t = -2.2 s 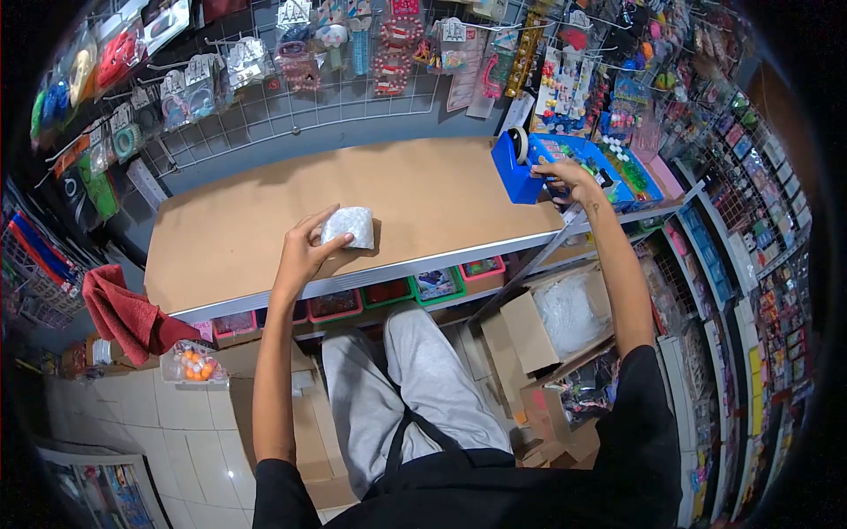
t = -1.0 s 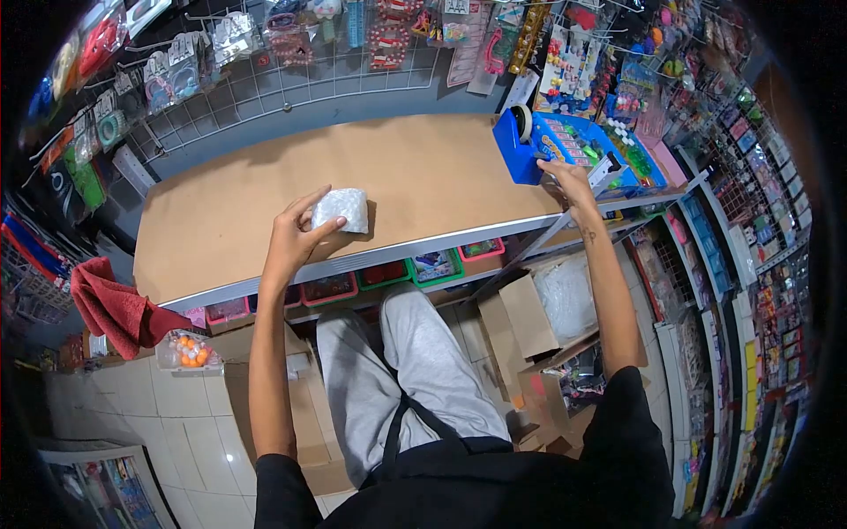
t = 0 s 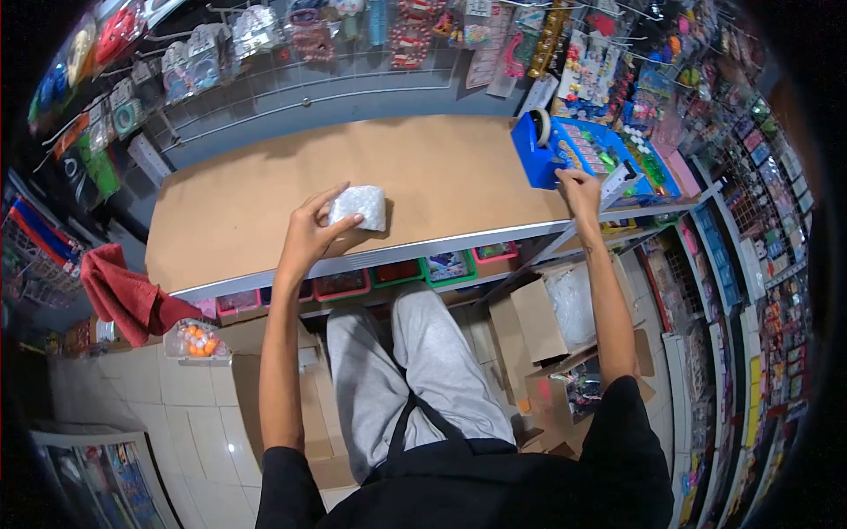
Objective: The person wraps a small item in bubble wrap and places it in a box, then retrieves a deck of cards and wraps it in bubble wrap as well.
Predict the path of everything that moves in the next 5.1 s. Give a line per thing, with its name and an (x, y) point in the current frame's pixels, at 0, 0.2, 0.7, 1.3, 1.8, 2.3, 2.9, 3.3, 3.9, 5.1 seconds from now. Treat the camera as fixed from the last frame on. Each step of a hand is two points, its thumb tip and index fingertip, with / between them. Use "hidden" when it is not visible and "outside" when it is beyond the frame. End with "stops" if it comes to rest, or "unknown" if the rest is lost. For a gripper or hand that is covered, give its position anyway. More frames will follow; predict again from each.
small bubble-wrapped packet: (359, 208) (359, 208) (378, 241) (412, 273) (424, 289) (424, 292) (419, 294) (418, 294) (421, 296) (417, 309)
left hand: (359, 218)/(347, 186) (359, 219)/(347, 187) (376, 240)/(373, 207) (407, 272)/(412, 234) (421, 285)/(427, 249) (423, 282)/(410, 247) (391, 267)/(407, 261) (389, 266)/(405, 265) (395, 272)/(408, 270) (410, 289)/(411, 279)
right hand: (559, 172)/(561, 178) (548, 188)/(547, 189) (474, 217)/(476, 195) (444, 258)/(436, 254) (421, 273)/(416, 264) (424, 274)/(419, 263) (422, 279)/(420, 266) (425, 272)/(421, 264) (424, 269)/(420, 253) (430, 296)/(419, 272)

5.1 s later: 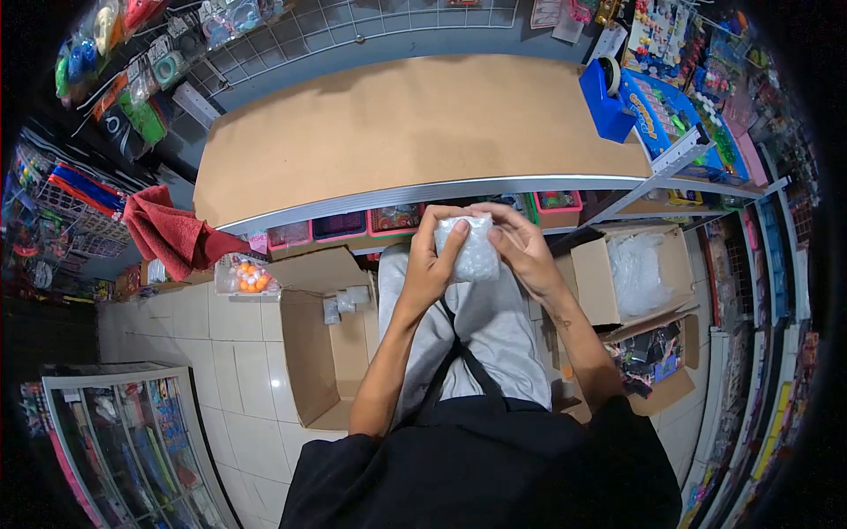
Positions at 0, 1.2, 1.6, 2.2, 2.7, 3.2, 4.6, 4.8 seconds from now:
small bubble-wrapped packet: (468, 249) (344, 338) (351, 314) (371, 335) stops
bubble wrap sheet: hidden hidden hidden hidden hidden (638, 268) (646, 269) (661, 266)
left hand: (464, 225)/(465, 216) (339, 336)/(339, 333) (342, 324)/(348, 322) (397, 344)/(391, 340) (400, 352)/(392, 345) (382, 337)/(372, 331) (354, 280)/(349, 278) (369, 274)/(365, 272)
right hand: (485, 235)/(475, 209) (425, 316)/(424, 315) (438, 314)/(436, 312) (425, 316)/(423, 313) (494, 277)/(492, 273) (647, 264)/(650, 263) (669, 248)/(671, 270) (691, 256)/(684, 266)

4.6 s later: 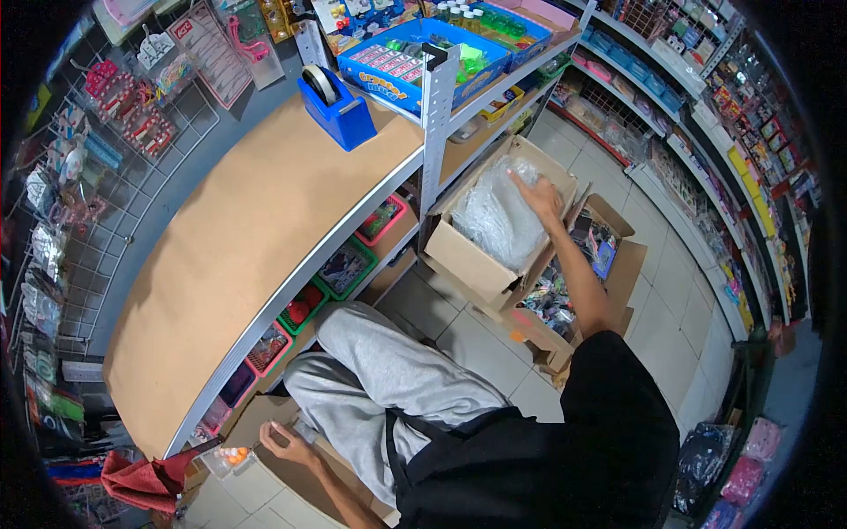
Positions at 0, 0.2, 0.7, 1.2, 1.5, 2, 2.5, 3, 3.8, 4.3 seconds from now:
bubble wrap sheet: (504, 209) (518, 193) (416, 239) (224, 328) (186, 265) (198, 277) (205, 259) (212, 273) stops
left hand: (274, 424)/(270, 424) (275, 417)/(271, 417) (356, 358)/(321, 299) (177, 335)/(180, 317) (147, 293)/(133, 286) (178, 313)/(170, 292) (203, 292)/(196, 266) (203, 291)/(202, 270) (207, 290)/(202, 270) unknown
right hand: (511, 172)/(532, 185) (539, 158)/(542, 170) (384, 302)/(389, 281) (247, 333)/(232, 293) (214, 292)/(205, 254) (212, 307)/(206, 266) (213, 300)/(213, 267) (268, 342)/(266, 331) (564, 326)/(556, 317) (569, 310)/(560, 308)

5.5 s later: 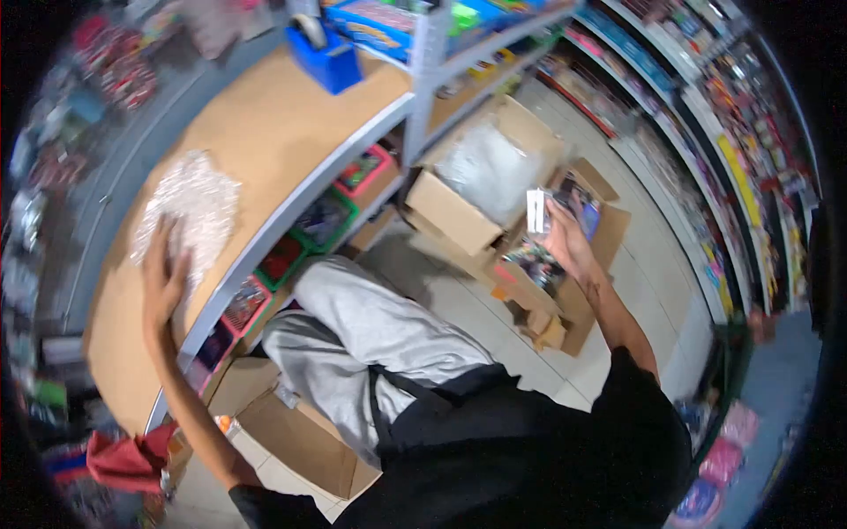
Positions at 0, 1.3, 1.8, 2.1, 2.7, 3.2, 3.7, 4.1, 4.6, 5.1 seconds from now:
red-backed deck of cards: (540, 212) (166, 220) (168, 230) (173, 221) (168, 200) (189, 168) (192, 157) (176, 182) (171, 233) (167, 238)
red-backed deck of cards: (532, 213) (169, 231) (171, 240) (171, 240) (170, 239) (168, 224) (170, 229) (179, 243) (173, 248) (173, 248)
left hand: (181, 249)/(170, 218) (172, 276)/(147, 251) (172, 276)/(149, 252) (174, 276)/(150, 253) (172, 275)/(145, 250) (162, 237)/(161, 221) (154, 223)/(162, 225) (182, 270)/(166, 239) (176, 266)/(145, 237) (173, 268)/(140, 239)
right hand: (550, 202)/(535, 196) (180, 241)/(165, 206) (181, 247)/(165, 212) (174, 233)/(170, 207) (159, 180)/(169, 196) (190, 146)/(195, 146) (197, 143)/(200, 142) (178, 170)/(178, 163) (181, 252)/(168, 215) (180, 259)/(164, 223)

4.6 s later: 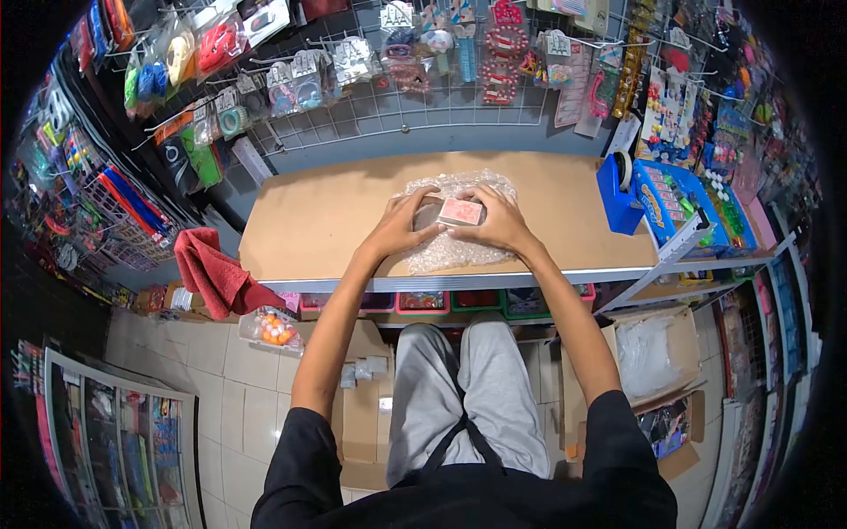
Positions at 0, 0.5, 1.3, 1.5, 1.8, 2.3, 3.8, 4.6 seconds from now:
bubble wrap sheet: (458, 225) (458, 225) (465, 225) (467, 225) (473, 229) (465, 231) (440, 226) (435, 229)
left hand: (442, 232)/(436, 191) (438, 230)/(433, 188) (431, 237)/(430, 207) (424, 230)/(423, 197) (453, 244)/(440, 188) (456, 245)/(447, 199) (458, 245)/(445, 206) (415, 267)/(410, 218)
right hand: (457, 229)/(466, 198) (453, 232)/(460, 199) (453, 238)/(480, 193) (456, 249)/(479, 202) (506, 210)/(528, 190) (500, 219)/(516, 204) (457, 225)/(461, 217) (450, 236)/(456, 222)

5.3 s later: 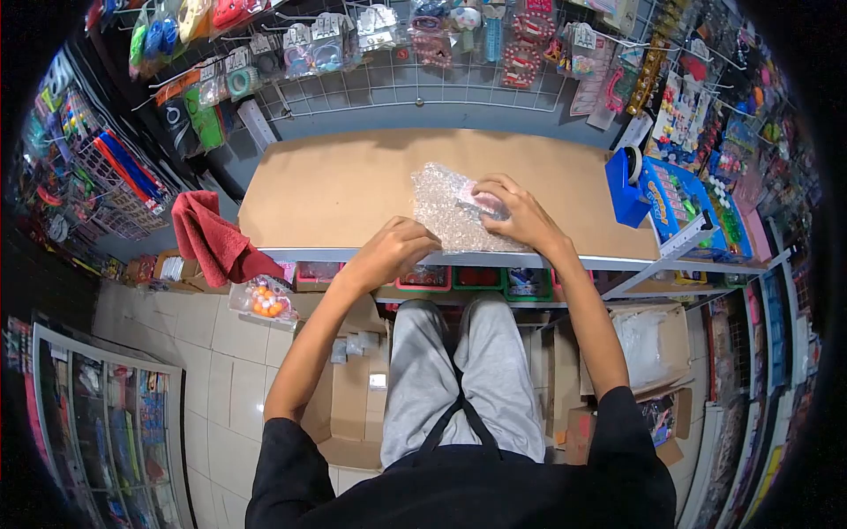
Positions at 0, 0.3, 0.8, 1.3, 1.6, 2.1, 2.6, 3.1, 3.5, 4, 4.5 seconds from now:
bubble wrap sheet: (458, 212) (459, 205) (469, 198) (479, 193) (482, 195) (481, 200) (454, 204) (464, 239) (464, 249) (468, 262) (467, 264)
left hand: (427, 256)/(437, 245) (434, 229)/(441, 221) (452, 203)/(457, 193) (480, 166)/(485, 158) (483, 171)/(488, 164) (467, 161)/(452, 135) (459, 203)/(469, 193) (468, 231)/(481, 229) (461, 239)/(479, 236) (460, 248)/(476, 244) (459, 254)/(478, 245)
right hand: (488, 219)/(479, 193) (486, 223)/(478, 204) (481, 211)/(481, 200) (483, 208)/(488, 203) (484, 199)/(491, 195) (480, 203)/(495, 192) (472, 220)/(476, 207) (488, 216)/(485, 224) (492, 228)/(486, 234) (489, 240)/(482, 240) (489, 246)/(485, 242)

